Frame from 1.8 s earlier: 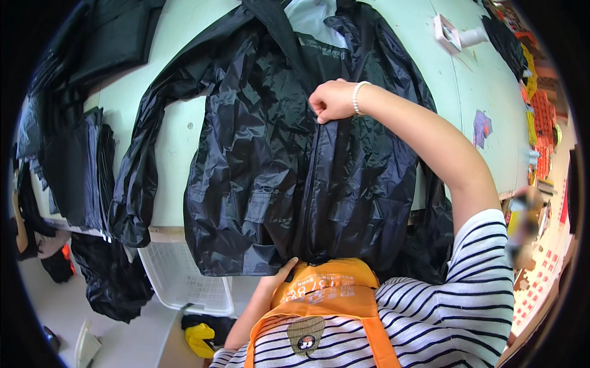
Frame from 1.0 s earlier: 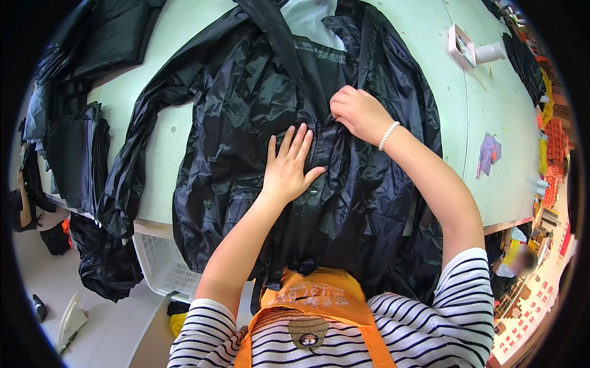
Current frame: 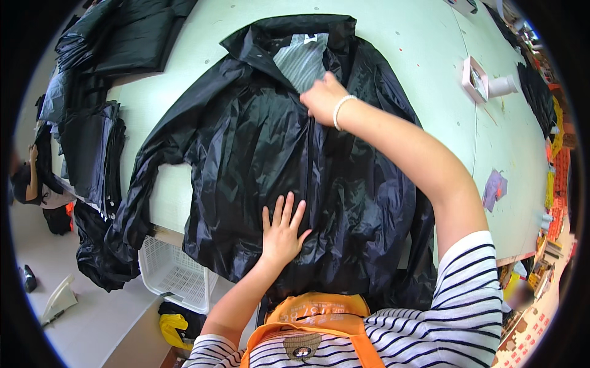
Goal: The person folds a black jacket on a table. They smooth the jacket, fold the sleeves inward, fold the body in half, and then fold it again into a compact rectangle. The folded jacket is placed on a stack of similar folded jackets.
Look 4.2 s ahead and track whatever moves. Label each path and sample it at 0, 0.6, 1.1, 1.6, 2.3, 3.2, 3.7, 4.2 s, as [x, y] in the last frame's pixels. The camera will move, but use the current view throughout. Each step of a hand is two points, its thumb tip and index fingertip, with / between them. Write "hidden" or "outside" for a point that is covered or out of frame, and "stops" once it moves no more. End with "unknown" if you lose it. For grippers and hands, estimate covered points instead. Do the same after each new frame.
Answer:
black jacket: [306, 166] [298, 163] [275, 148] [266, 140] [274, 150] [266, 155] [278, 152] [289, 149]
left hand: [308, 231]/[303, 202] [271, 144]/[261, 128] [279, 72]/[273, 78] [267, 59]/[271, 70] [268, 168]/[246, 171] [263, 204]/[250, 171] [222, 192]/[207, 162] [269, 148]/[252, 141]
right hand: [313, 105]/[314, 106] [315, 67]/[317, 61] [285, 73]/[289, 72] [273, 68]/[279, 73] [279, 177]/[284, 164] [264, 174]/[272, 170] [343, 202]/[367, 184] [306, 157]/[322, 150]

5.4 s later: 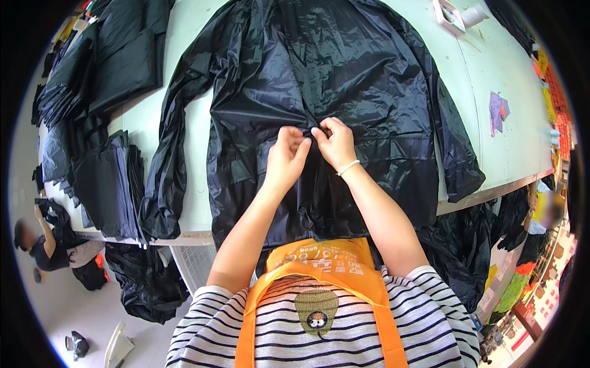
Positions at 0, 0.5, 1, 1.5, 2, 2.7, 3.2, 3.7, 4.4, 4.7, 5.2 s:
black jacket: [313, 106] [319, 122] [328, 143] [332, 145] [333, 122] [313, 118] [299, 145] [309, 155] [312, 142] [316, 178] [393, 224]
left hand: [308, 143]/[299, 144] [314, 232]/[322, 241] [322, 234]/[318, 233] [329, 236]/[320, 241] [310, 235]/[312, 231] [309, 249]/[295, 245] [316, 258]/[314, 262] [321, 256]/[319, 257] [307, 263]/[292, 275] [360, 177]/[336, 152] outside/[443, 366]
right hand: [314, 130]/[320, 129] [344, 221]/[349, 203] [345, 239]/[342, 228] [340, 245]/[340, 241] [334, 247]/[323, 241] [412, 90]/[427, 78] [362, 162]/[357, 148] [321, 254]/[321, 249] [433, 100]/[448, 94] [377, 201]/[371, 178] [463, 201]/[456, 199]

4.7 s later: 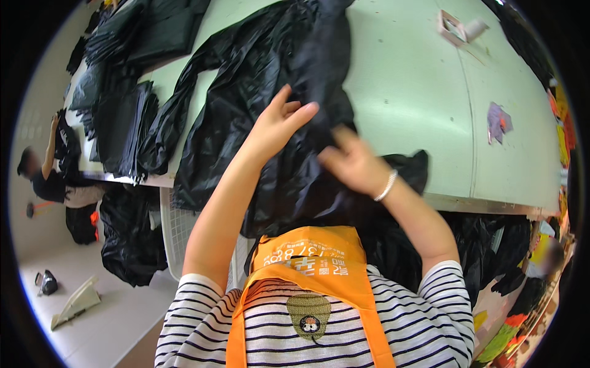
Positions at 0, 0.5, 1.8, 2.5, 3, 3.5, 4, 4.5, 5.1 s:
black jacket: [277, 120] [351, 186] [278, 117] [282, 93] [309, 74] [319, 103] [313, 96] [299, 105] [296, 112]
left hand: [310, 116]/[300, 103] outside [214, 203]/[216, 200] [185, 146]/[173, 131] [212, 80]/[197, 66] [203, 109]/[182, 102] [190, 188]/[193, 189] [214, 195]/[225, 193] [193, 207]/[201, 206]
right hand: [332, 152]/[333, 135] [450, 206]/[444, 205] [288, 78]/[294, 55] [346, 90]/[353, 66] [343, 106]/[356, 84] [441, 188]/[446, 193] [446, 191]/[449, 199] [441, 191]/[444, 201] [445, 199]/[446, 208]

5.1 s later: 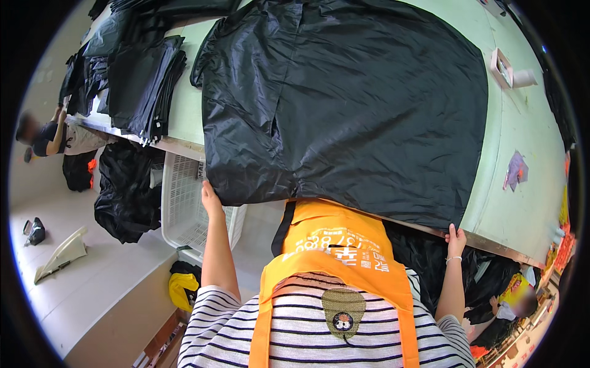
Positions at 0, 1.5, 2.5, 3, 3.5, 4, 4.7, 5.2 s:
black jacket: [336, 106] [347, 70] [336, 93] [332, 85] [338, 82] [369, 89] [382, 81] [367, 73]
left hand: [206, 181]/[214, 181] [212, 92]/[208, 100] [216, 106]/[208, 113] [217, 105]/[208, 113] [215, 108]/[208, 116] [296, 87]/[303, 66] [343, 97]/[345, 67] outside
right hand: [452, 223]/[451, 232] [481, 165]/[478, 171] [276, 206]/[279, 201] [253, 178]/[261, 192] [433, 144]/[436, 152] [493, 158]/[492, 160] [481, 138]/[486, 138] [455, 54]/[450, 37]

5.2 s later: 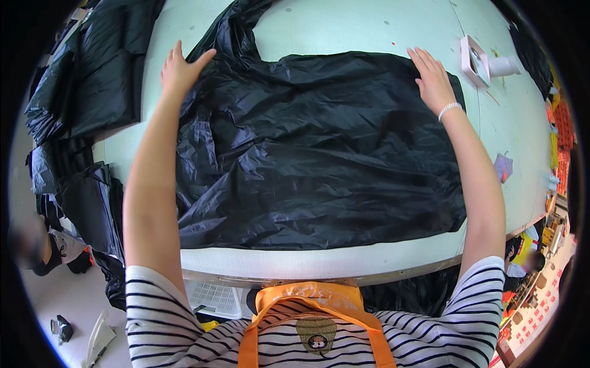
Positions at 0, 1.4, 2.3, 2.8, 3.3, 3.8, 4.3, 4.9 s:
black jacket: [309, 152] [305, 201] [273, 219] [244, 233] [293, 227] [331, 232] [344, 207] [365, 211]
left hand: [213, 57]/[177, 45] [180, 227]/[181, 221] [226, 261]/[217, 253] [223, 260]/[211, 256] [158, 194]/[157, 184] [162, 210]/[168, 204] [289, 229]/[269, 191] [282, 224]/[266, 188]
right hand: [418, 74]/[410, 53] [412, 224]/[411, 220] [233, 116]/[235, 103] [549, 151]/[551, 131] [463, 320]/[466, 314] [502, 204]/[506, 200] [451, 180]/[452, 187] [453, 207]/[456, 210]

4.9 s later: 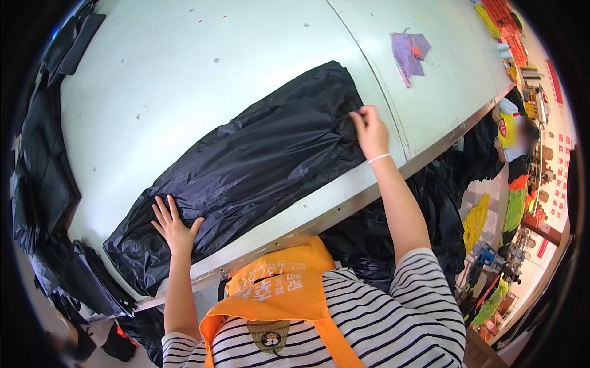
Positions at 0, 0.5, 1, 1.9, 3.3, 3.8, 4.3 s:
black jacket: [249, 170] [244, 172] [237, 172] [201, 198] [188, 203] [178, 213] [182, 214]
left hand: [201, 219]/[168, 196] [291, 175]/[279, 140] [296, 165]/[283, 129] [271, 178]/[250, 150] [197, 180]/[205, 175] [199, 180]/[205, 175] [185, 192]/[202, 175]
right hand: [355, 113]/[364, 115] [347, 115]/[369, 102] [340, 111]/[350, 108] [287, 137]/[286, 111] [209, 220]/[203, 199] [253, 156]/[249, 137] [221, 189]/[216, 160]

